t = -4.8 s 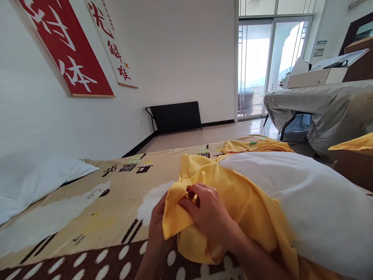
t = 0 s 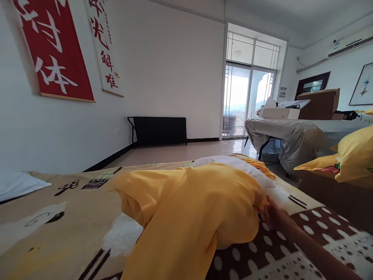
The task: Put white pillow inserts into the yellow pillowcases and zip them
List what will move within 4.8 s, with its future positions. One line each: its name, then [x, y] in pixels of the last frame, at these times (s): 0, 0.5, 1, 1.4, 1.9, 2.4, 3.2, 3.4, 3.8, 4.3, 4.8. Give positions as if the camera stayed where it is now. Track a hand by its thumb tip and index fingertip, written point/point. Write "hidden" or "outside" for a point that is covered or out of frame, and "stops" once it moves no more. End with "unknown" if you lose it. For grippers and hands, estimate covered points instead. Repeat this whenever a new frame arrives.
yellow pillowcase: [189, 210] [196, 210] [177, 211] [177, 216] [181, 209] [179, 209] [184, 196] [187, 195] [187, 197] [185, 201] [184, 200]
white pillow insert: [233, 167] [204, 149] [202, 165] [203, 166] [205, 164] [205, 164] [208, 163] stops
right hand: [265, 198]/[259, 218] [227, 166]/[229, 167] [220, 197]/[224, 195] [181, 249]/[190, 268] [205, 220]/[207, 224] [211, 243]/[192, 220] [187, 229]/[199, 221] [191, 231]/[195, 227] [198, 222]/[192, 226] [198, 200]/[203, 208] [191, 234]/[197, 192]

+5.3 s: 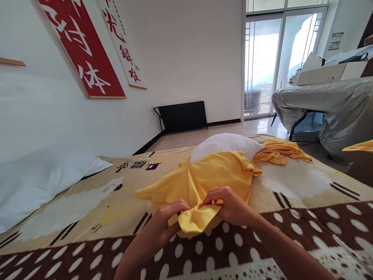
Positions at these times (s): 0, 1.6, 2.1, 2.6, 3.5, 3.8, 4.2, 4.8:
left hand: [190, 219]/[191, 218] [201, 202]/[196, 192] [207, 213]/[198, 203] [211, 209]/[210, 206] [211, 207]/[215, 212] [211, 206]/[215, 206] stops
right hand: [211, 211]/[200, 212] [208, 208]/[204, 207] [214, 198]/[212, 197] [214, 187]/[219, 191] [218, 205]/[218, 204] [221, 196]/[222, 200] [222, 194]/[220, 199] [227, 185]/[220, 193]

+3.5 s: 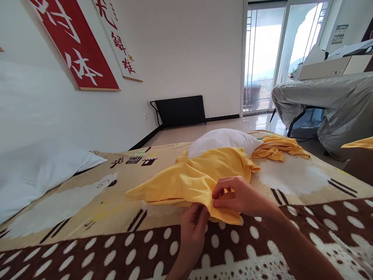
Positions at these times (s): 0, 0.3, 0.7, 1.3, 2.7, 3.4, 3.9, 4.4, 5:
left hand: [207, 206]/[211, 211] [207, 205]/[211, 204] [208, 205]/[210, 206] [209, 204]/[212, 204] [208, 199]/[213, 210] [200, 207]/[202, 223] [212, 205]/[210, 207] [210, 205]/[207, 205] [210, 204]/[204, 204]
right hand: [214, 204]/[214, 203] [217, 195]/[218, 199] [218, 194]/[216, 198] [223, 184]/[217, 192] [213, 194]/[215, 194] [212, 200]/[216, 199] [212, 202]/[214, 202] [208, 202]/[212, 202] [210, 196]/[208, 195]

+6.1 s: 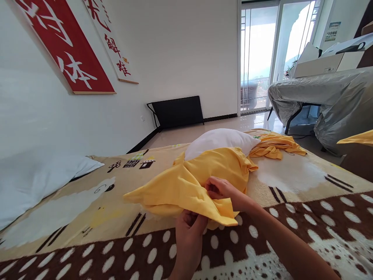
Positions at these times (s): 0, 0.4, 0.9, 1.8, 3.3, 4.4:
yellow pillowcase: [194, 177] [193, 182] [195, 183] [194, 181] [195, 179] [204, 206]
white pillow insert: [220, 141] [218, 142] [219, 142] [218, 141] [219, 142] [224, 148]
right hand: [208, 189]/[210, 190] [207, 212]/[211, 209] [208, 195]/[214, 198] [204, 195]/[210, 199] [210, 201]/[211, 200] outside

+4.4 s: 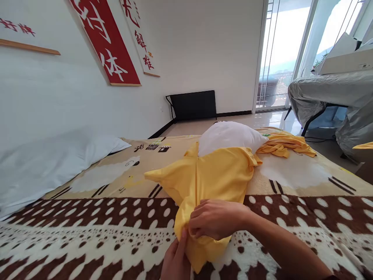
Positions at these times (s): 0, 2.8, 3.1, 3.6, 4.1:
yellow pillowcase: [207, 180] [271, 56] [244, 174] [237, 179] [236, 180]
white pillow insert: [228, 138] hidden [317, 145] [312, 154] [293, 151]
left hand: [189, 233]/[194, 232] [172, 30]/[182, 0] [205, 168]/[204, 171] [206, 182]/[209, 182] [206, 182]/[209, 183]
right hand: [197, 236]/[198, 234] outside [333, 176]/[321, 173] [278, 169]/[278, 162] [250, 163]/[249, 161]

